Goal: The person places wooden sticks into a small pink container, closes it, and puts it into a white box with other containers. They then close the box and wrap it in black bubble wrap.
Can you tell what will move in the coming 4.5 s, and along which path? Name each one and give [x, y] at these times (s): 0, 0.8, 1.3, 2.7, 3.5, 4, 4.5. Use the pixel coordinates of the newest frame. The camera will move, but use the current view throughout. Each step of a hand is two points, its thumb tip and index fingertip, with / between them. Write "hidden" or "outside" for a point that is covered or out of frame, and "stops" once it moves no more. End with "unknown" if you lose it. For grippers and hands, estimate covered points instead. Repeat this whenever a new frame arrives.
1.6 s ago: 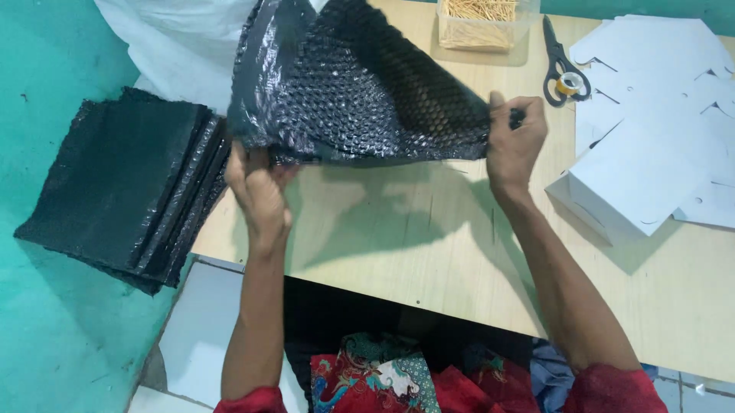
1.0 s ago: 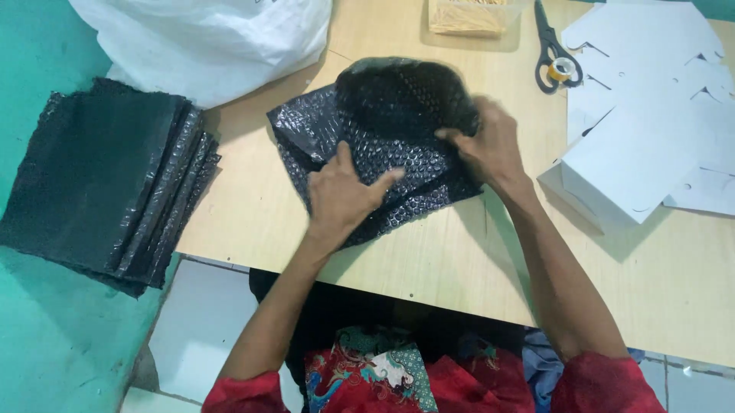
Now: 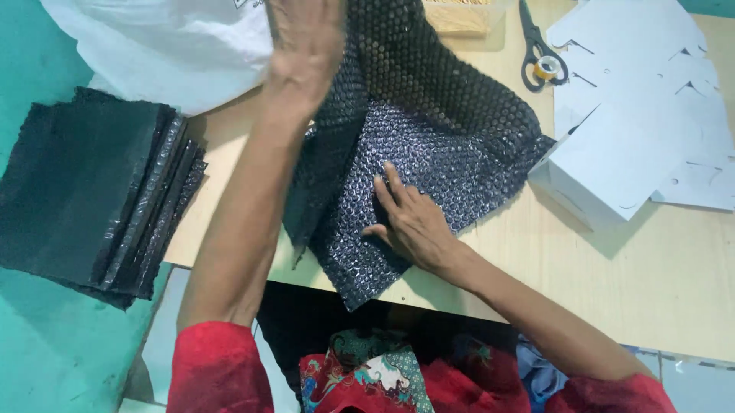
black bubble wrap sheet: [402, 149] [374, 182] [367, 176] [368, 169] stops
white cardboard box: [609, 163] [609, 163] [609, 163] [663, 150] [410, 153] [372, 157] [349, 153]
left hand: [311, 3]/outside [301, 153]/[287, 139] [380, 182]/[385, 145] [616, 152]/[601, 115] [389, 170]/[366, 143] [350, 178]/[331, 154] [349, 169]/[311, 142]
right hand: [365, 235]/[376, 179] [446, 195]/[423, 186] [478, 208]/[451, 191] [688, 165]/[726, 131] [433, 154]/[456, 108] [399, 155]/[419, 113] [454, 173]/[474, 145]

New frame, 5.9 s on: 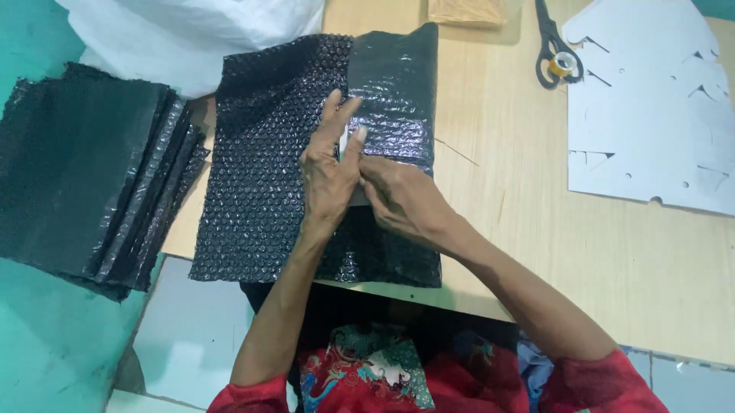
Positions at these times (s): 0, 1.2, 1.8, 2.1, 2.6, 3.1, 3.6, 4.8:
black bubble wrap sheet: [327, 161] [348, 161] [349, 159] [384, 166] [401, 157] [401, 154] [404, 158] [410, 158]
left hand: [363, 133]/[358, 103] [264, 169]/[226, 144] [286, 122]/[267, 105] [396, 107]/[407, 70] [396, 51]/[401, 43] [413, 106]/[425, 87] [427, 127]/[440, 115] [465, 158]/[438, 104]
right hand: [358, 181]/[351, 164] [388, 169]/[380, 137] [389, 168]/[380, 137] [392, 168]/[391, 145] [416, 171]/[427, 180] [449, 206]/[456, 212] [453, 247]/[458, 251] [456, 198]/[456, 193]

